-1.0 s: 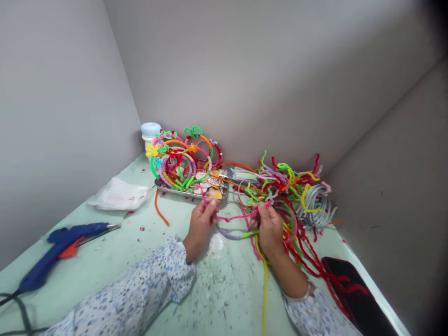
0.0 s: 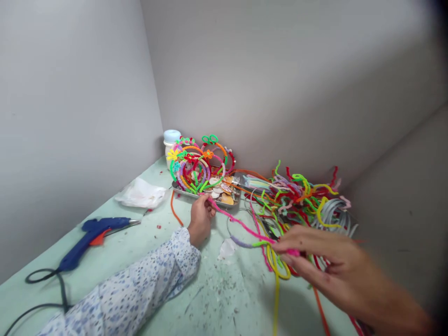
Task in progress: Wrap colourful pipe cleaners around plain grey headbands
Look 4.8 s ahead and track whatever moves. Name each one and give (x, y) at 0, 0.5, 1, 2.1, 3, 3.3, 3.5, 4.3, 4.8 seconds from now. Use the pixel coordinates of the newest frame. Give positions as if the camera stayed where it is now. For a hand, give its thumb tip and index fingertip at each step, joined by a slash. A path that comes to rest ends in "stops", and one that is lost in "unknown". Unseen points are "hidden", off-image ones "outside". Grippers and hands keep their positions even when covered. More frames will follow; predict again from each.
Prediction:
bright pink pipe cleaner: (246, 229) (244, 235) (271, 207) (290, 202) (287, 201) (290, 203) (290, 204) (292, 214) (275, 189)
left hand: (210, 194)/(209, 198) (208, 196)/(211, 201) (214, 197)/(219, 203) (225, 198)/(228, 207) (225, 199)/(229, 208) (228, 203)/(228, 211) (228, 205)/(228, 210) (234, 212)/(231, 217) (239, 214)/(237, 221)
right hand: (286, 258)/(273, 251) (306, 295)/(280, 276) (347, 211)/(340, 220) (374, 201)/(381, 206) (364, 196)/(361, 197) (369, 199)/(368, 197) (367, 202)/(372, 205) (356, 196)/(357, 198) (270, 208)/(266, 211)

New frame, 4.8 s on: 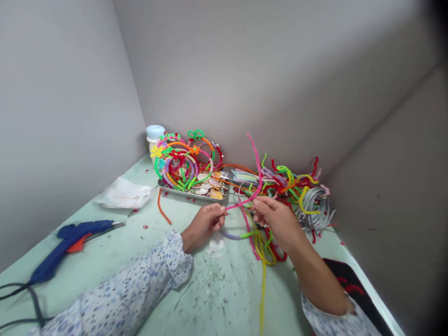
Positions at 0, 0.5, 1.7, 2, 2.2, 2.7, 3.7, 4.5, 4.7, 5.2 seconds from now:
bright pink pipe cleaner: (260, 182) (248, 198) (229, 183) (211, 182) (201, 179) (194, 210) (175, 207) (193, 254) (195, 257) (196, 253)
grey headband with green and lilac wrapping: (227, 235) (227, 235) (227, 235) (226, 233) (230, 222) (239, 201) (233, 208) (239, 215) stops
left hand: (227, 208)/(225, 215) (236, 219)/(238, 222) (235, 215)/(231, 220) (227, 207)/(224, 209) (223, 201)/(219, 203) (229, 205)/(226, 204) (228, 205)/(223, 203) (231, 217)/(237, 214) (236, 224)/(247, 220) (234, 222)/(239, 219)
right hand: (256, 201)/(253, 203) (244, 208)/(243, 216) (241, 215)/(238, 212) (230, 239)/(229, 235) (238, 224)/(236, 225) (250, 206)/(248, 205) (240, 220)/(238, 229) (244, 213)/(244, 212) (245, 213)/(244, 212) (242, 218)/(241, 214)

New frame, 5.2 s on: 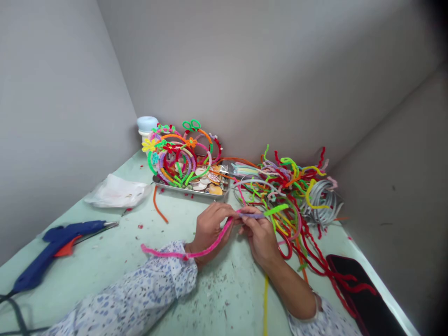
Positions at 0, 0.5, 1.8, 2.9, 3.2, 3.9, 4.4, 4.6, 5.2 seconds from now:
bright pink pipe cleaner: (195, 255) (196, 251) (231, 217) (239, 212) (227, 222) (239, 210) (204, 228) (204, 223) (203, 219)
grey headband with green and lilac wrapping: (239, 212) (238, 213) (249, 207) (237, 215) (236, 214) (242, 212) (250, 202) (248, 200) (245, 200)
left hand: (236, 219)/(241, 217) (237, 221)/(241, 219) (248, 207)/(246, 206) (243, 211)/(241, 215) (241, 209)/(240, 213) (246, 212)/(246, 208) (249, 212)/(251, 207) (245, 212)/(251, 211) (241, 207)/(246, 209)
right hand: (243, 214)/(243, 210) (244, 212)/(240, 213) (255, 206)/(253, 204) (249, 209)/(246, 207) (246, 210)/(244, 206) (248, 205)/(244, 210) (250, 204)/(251, 210) stops

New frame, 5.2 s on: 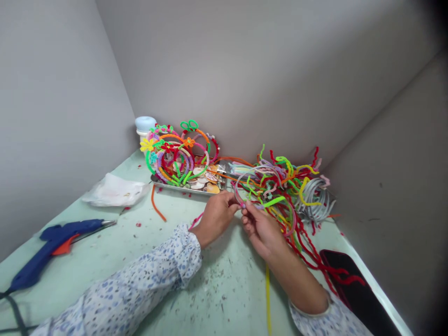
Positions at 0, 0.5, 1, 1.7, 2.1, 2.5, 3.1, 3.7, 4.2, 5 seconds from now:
bright pink pipe cleaner: (200, 217) (240, 204) (240, 205) (227, 217) (228, 218) (240, 209) (233, 217) (244, 210) (244, 210) (240, 206)
grey headband with green and lilac wrapping: (242, 198) (240, 197) (245, 201) (245, 208) (244, 205) (240, 200) stops
right hand: (246, 201)/(245, 208) (244, 204)/(240, 199) (246, 204)/(243, 203) (242, 208)/(239, 206) (243, 206)/(242, 212) (242, 204)/(243, 211) (245, 204)/(247, 206) (244, 206)/(247, 208) (245, 204)/(247, 206) (244, 205)/(241, 204)

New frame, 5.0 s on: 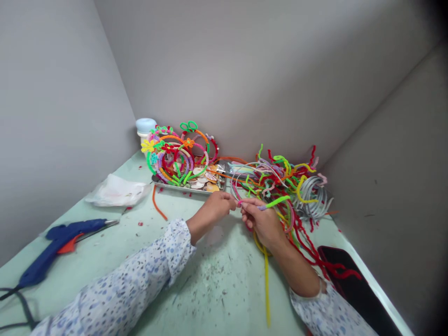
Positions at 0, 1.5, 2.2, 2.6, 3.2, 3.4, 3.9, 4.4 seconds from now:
bright pink pipe cleaner: (239, 203) (229, 205) (238, 203) (240, 204) (241, 201) (241, 201) (243, 202) (245, 204)
left hand: (236, 206)/(237, 208) (234, 203)/(231, 207) (237, 206)/(238, 206) (239, 206)/(239, 207) (241, 203)/(241, 204) (241, 204)/(241, 204) (244, 205)/(244, 205) (245, 204)/(244, 205)

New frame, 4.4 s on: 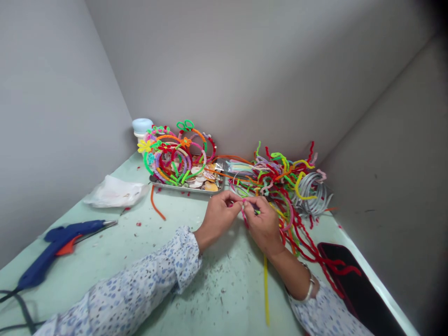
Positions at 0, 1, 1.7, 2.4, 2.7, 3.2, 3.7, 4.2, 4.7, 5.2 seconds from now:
bright pink pipe cleaner: (243, 203) (251, 201) (252, 201) (253, 202) (251, 202) (208, 198) (227, 183) (220, 187) (220, 189) (223, 183)
grey headband with green and lilac wrapping: (237, 192) (243, 193) (243, 193) (242, 192) (243, 193) (242, 191) (237, 193) (230, 197) (229, 200) (233, 199)
left hand: (243, 203)/(243, 203) (252, 203)/(250, 205) (252, 203)/(250, 205) (251, 202)/(252, 203) (251, 202)/(251, 202) (249, 201)/(243, 203) (250, 205)/(252, 207) (239, 201)/(234, 212) (236, 203)/(233, 212) (241, 209)/(240, 210)
right hand: (247, 202)/(243, 202) (254, 202)/(252, 200) (256, 204)/(254, 203) (258, 203)/(257, 203) (257, 205)/(256, 205) (258, 204)/(257, 204) (254, 208)/(254, 206) (243, 210)/(243, 205) (243, 211)/(242, 204) (245, 211)/(240, 202)

